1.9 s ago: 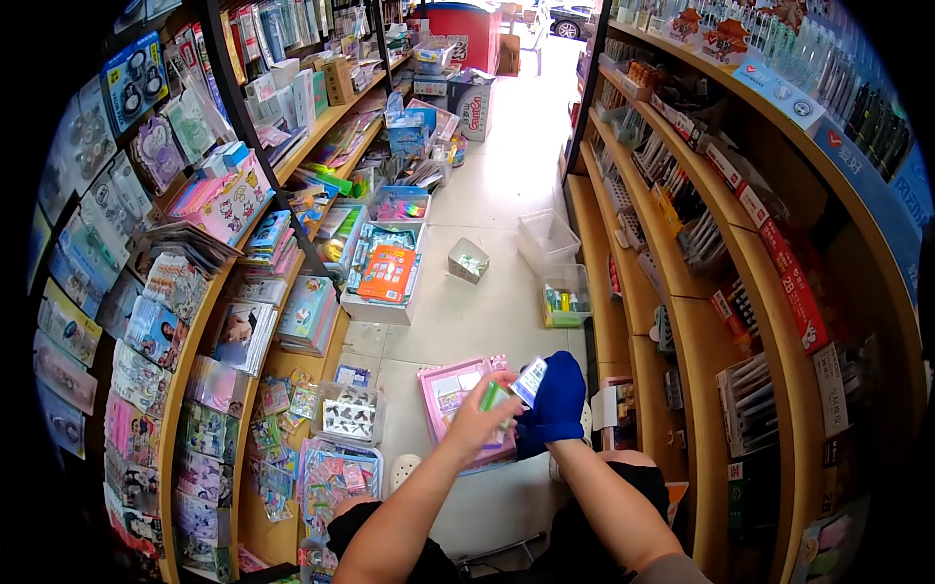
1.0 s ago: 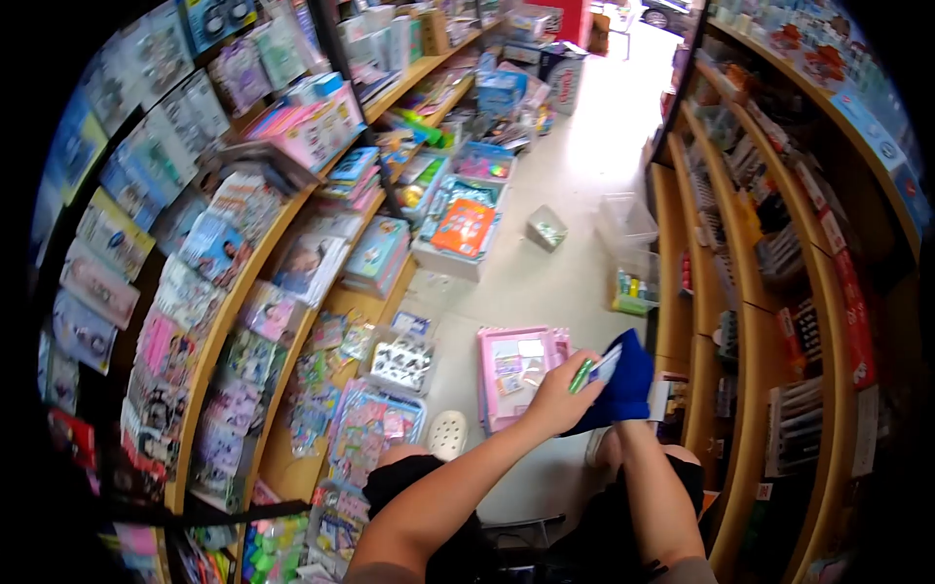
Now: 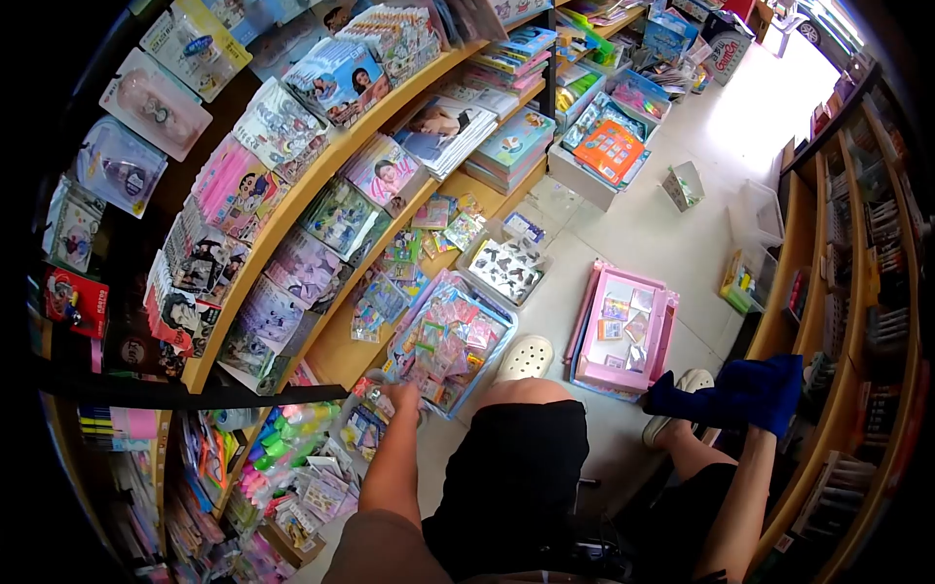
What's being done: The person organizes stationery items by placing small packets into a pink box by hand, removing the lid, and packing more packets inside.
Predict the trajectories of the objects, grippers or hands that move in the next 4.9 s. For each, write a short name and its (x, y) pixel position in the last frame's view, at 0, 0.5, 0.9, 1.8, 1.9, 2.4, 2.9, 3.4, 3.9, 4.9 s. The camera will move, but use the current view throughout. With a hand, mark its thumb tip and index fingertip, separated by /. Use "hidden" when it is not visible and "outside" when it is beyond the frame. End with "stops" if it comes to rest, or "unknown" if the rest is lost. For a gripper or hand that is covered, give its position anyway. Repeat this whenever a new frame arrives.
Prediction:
blue cloth: (738, 394) (735, 396) (768, 397) (793, 372) (790, 376) (784, 382) (788, 389) (790, 390) (793, 394) (785, 395)
purple and orange small packets: (622, 358) (622, 358) (622, 358) (622, 358) (622, 358) (631, 343) (629, 364) (633, 358) (630, 355) (657, 359)
left hand: (413, 379)/(391, 377) (409, 376)/(402, 384) (415, 317)/(412, 321) (619, 336)/(621, 329) (619, 337)/(622, 330) (612, 346)/(618, 330) (617, 371)/(607, 349) (621, 369)/(616, 349) (620, 362)/(616, 352) (641, 368)/(649, 351)
right hand: (795, 357)/(782, 366) (790, 360)/(773, 362) (817, 364)/(798, 373) (814, 352)/(797, 341) (813, 357)/(796, 345) (808, 366)/(790, 349) (809, 370)/(793, 353) (806, 370)/(791, 355) (808, 373)/(792, 359) (798, 372)/(780, 359)

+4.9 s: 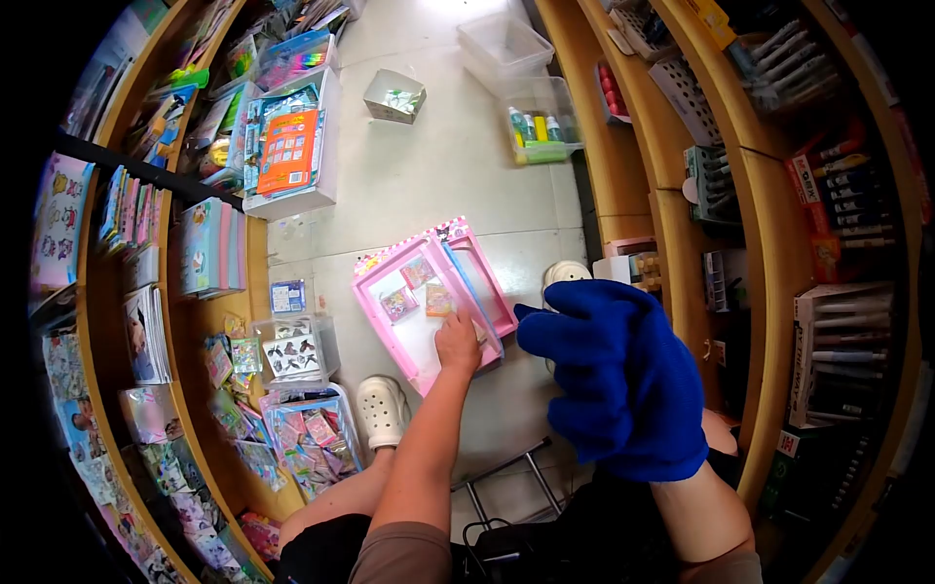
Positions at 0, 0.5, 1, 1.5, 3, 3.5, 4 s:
blue cloth: (621, 375) (617, 383) (539, 410) (553, 396) (455, 441) (422, 467) (450, 451)
purple and orange small packets: (470, 328) (417, 352) (431, 431) (455, 415) (352, 425) (349, 418) (352, 391)
left hand: (472, 339)/(464, 318) (427, 343)/(420, 330) (426, 414)/(428, 381) (478, 466)/(441, 422) (299, 421)/(357, 405) (286, 417)/(360, 402) (351, 437)/(386, 424)
right hand: (631, 312)/(580, 302) (608, 315)/(584, 334) (490, 411)/(484, 390) (513, 355)/(507, 357) (395, 429)/(388, 423) (387, 452)/(347, 425) (401, 437)/(383, 423)

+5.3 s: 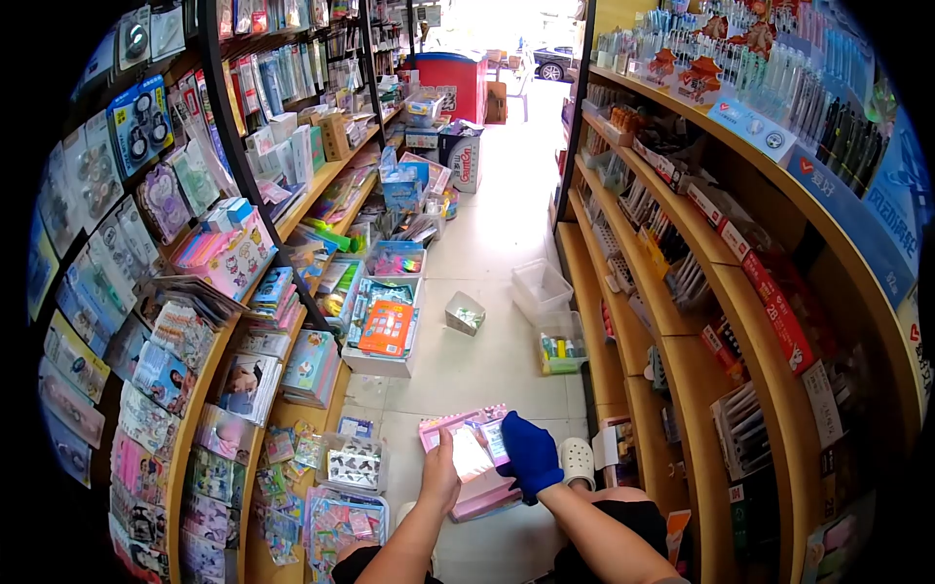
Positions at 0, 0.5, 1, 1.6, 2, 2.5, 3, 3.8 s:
blue cloth: (530, 454) (512, 455) (518, 467) (505, 475) (507, 469) (502, 472) (505, 473) (590, 423)
purple and orange small packets: (473, 448) (456, 444) (482, 451) (457, 439) (318, 450) (337, 563) (336, 564) hidden
left hand: (439, 429)/(473, 437) (431, 432)/(457, 432) (488, 455)/(477, 445) (449, 432)/(447, 427) (311, 449)/(310, 454) (330, 556)/(325, 557) (332, 561)/(320, 567) (450, 457)/(448, 446)
right hand: (503, 451)/(509, 431) (483, 444)/(484, 416) (479, 465)/(488, 446) (476, 477)/(479, 459) (490, 437)/(489, 450) (512, 422)/(485, 448) (514, 423)/(482, 451) (575, 431)/(571, 405)

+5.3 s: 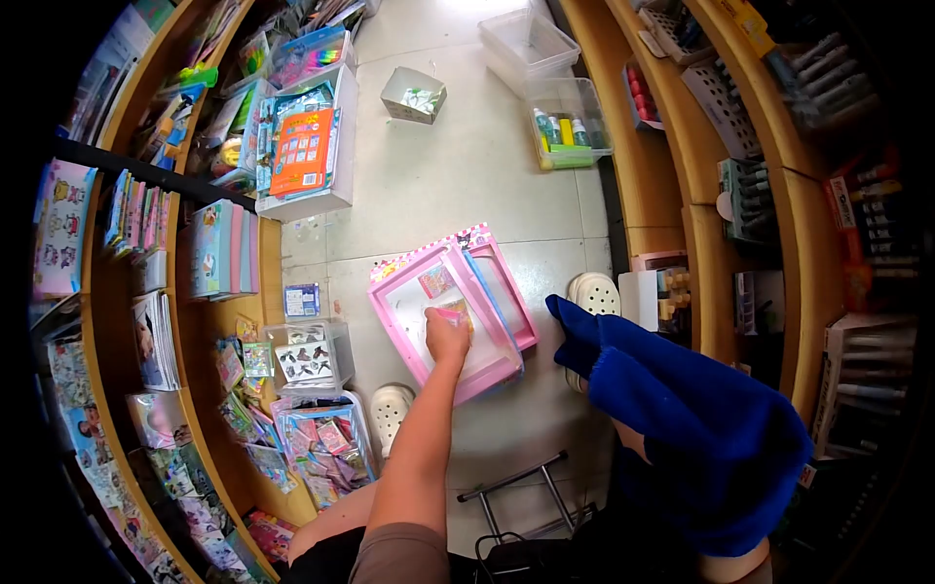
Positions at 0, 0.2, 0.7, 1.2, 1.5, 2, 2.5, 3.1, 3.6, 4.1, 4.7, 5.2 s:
blue cloth: (701, 431) (706, 449) (691, 435) (686, 428) (696, 453) (533, 521) (543, 438) (408, 524) (412, 514) (406, 543) (462, 514) (454, 487)
pink and orange small packets: (449, 314) (418, 326) (432, 290) (433, 294) (394, 303) (467, 473) (487, 418) (359, 430) (380, 441) (400, 483) (402, 461) (383, 446)
left hand: (462, 322)/(437, 315) (430, 330)/(414, 322) (434, 301)/(423, 283) (434, 307)/(421, 291) (402, 319)/(389, 304) (455, 490)/(510, 465) (486, 511)/(474, 466) (350, 470)/(317, 443) (344, 474)/(311, 440) (410, 523)/(384, 471) (315, 483)/(319, 460) (321, 503)/(326, 451)
right hand: (668, 437)/(655, 357) (661, 442)/(657, 367) (644, 441)/(624, 383) (648, 423)/(633, 351) (649, 437)/(649, 398) (475, 510)/(461, 490) (504, 390)/(506, 360) (356, 495)/(326, 461) (339, 468)/(345, 449) (354, 519)/(347, 510) (407, 490)/(381, 458) (391, 446)/(384, 423)

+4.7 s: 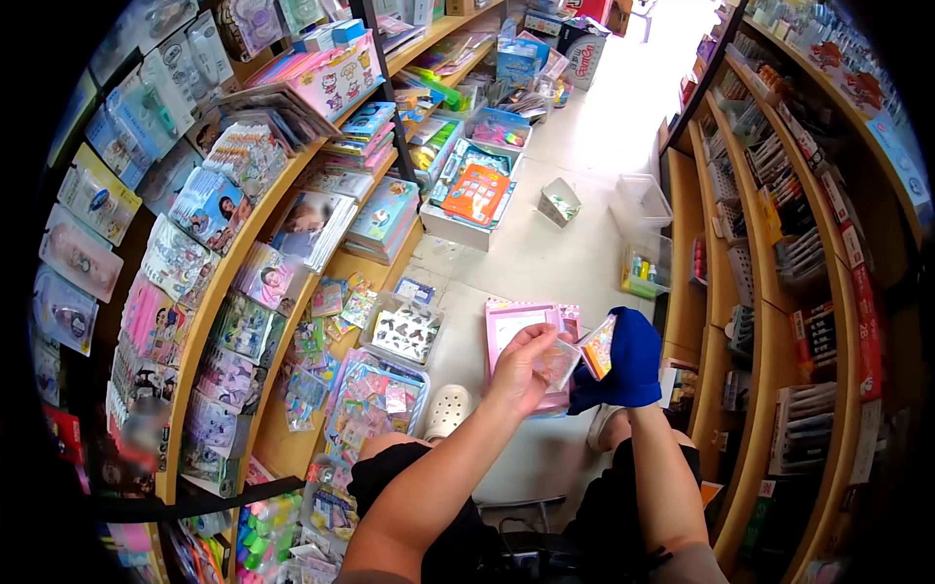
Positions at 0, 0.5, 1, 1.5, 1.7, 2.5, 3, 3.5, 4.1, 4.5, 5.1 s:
blue cloth: (625, 361) (611, 362) (586, 366) (588, 372) (598, 370) (561, 396) (561, 394) (601, 362) (617, 374) (596, 376) (645, 368)
pink and orange small packets: (574, 356) (564, 348) (540, 348) (548, 342) (546, 347) (523, 319) (521, 320) (550, 346) (579, 358) (543, 346) (329, 375)
left hand: (550, 333)/(551, 326) (561, 336)/(571, 317) (542, 332)/(557, 327) (545, 343)/(540, 324) (538, 335)/(538, 320) (508, 322)/(522, 323) (513, 324)/(540, 332) (545, 330)/(553, 332) (593, 344)/(587, 351) (552, 324)/(553, 325) (335, 384)/(328, 379)
right hand: (593, 354)/(611, 316) (596, 329)/(594, 320) (555, 348)/(560, 335) (563, 360)/(562, 352) (570, 359)/(573, 354) (539, 394)/(529, 362) (547, 381)/(538, 365) (584, 337)/(588, 334) (599, 344)/(601, 341) (559, 367)/(567, 334) (649, 339)/(658, 329)

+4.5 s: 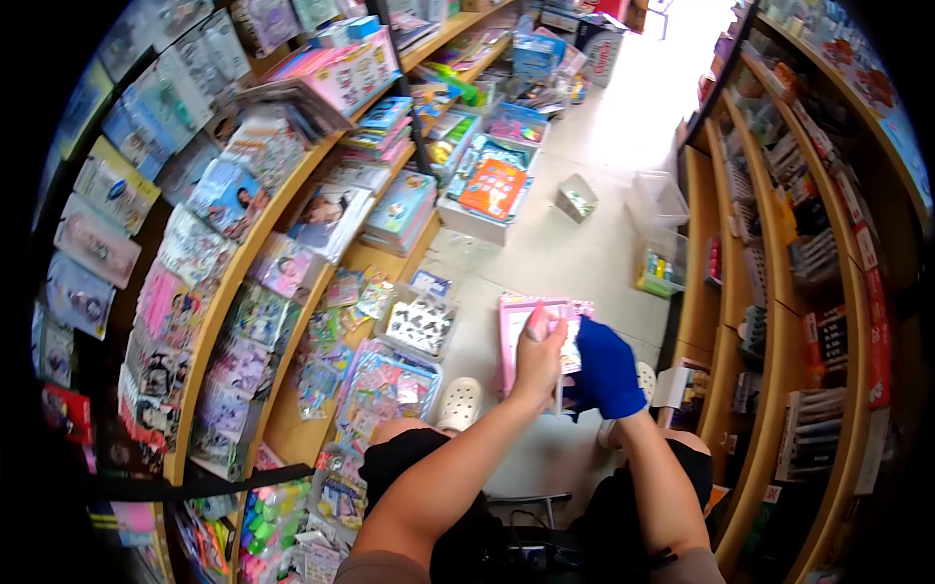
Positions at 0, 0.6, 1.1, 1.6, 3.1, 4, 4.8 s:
blue cloth: (605, 371) (654, 365) (649, 368) (646, 366) (647, 365) (633, 379) (459, 270)
pink and orange small packets: (552, 339) (342, 364) (362, 389) (363, 385) (408, 386) hidden hidden
left hand: (561, 317)/(562, 317) (348, 373)/(341, 367) (368, 391)/(356, 390) (370, 395)/(351, 384) (419, 389)/(414, 382) (576, 398)/(584, 342) (432, 242)/(459, 230)
right hand: (568, 361)/(576, 328) (660, 335)/(669, 326) (667, 338)/(669, 330) (649, 342)/(660, 333) (628, 355)/(649, 344) (626, 403)/(622, 356) (565, 406)/(563, 412)

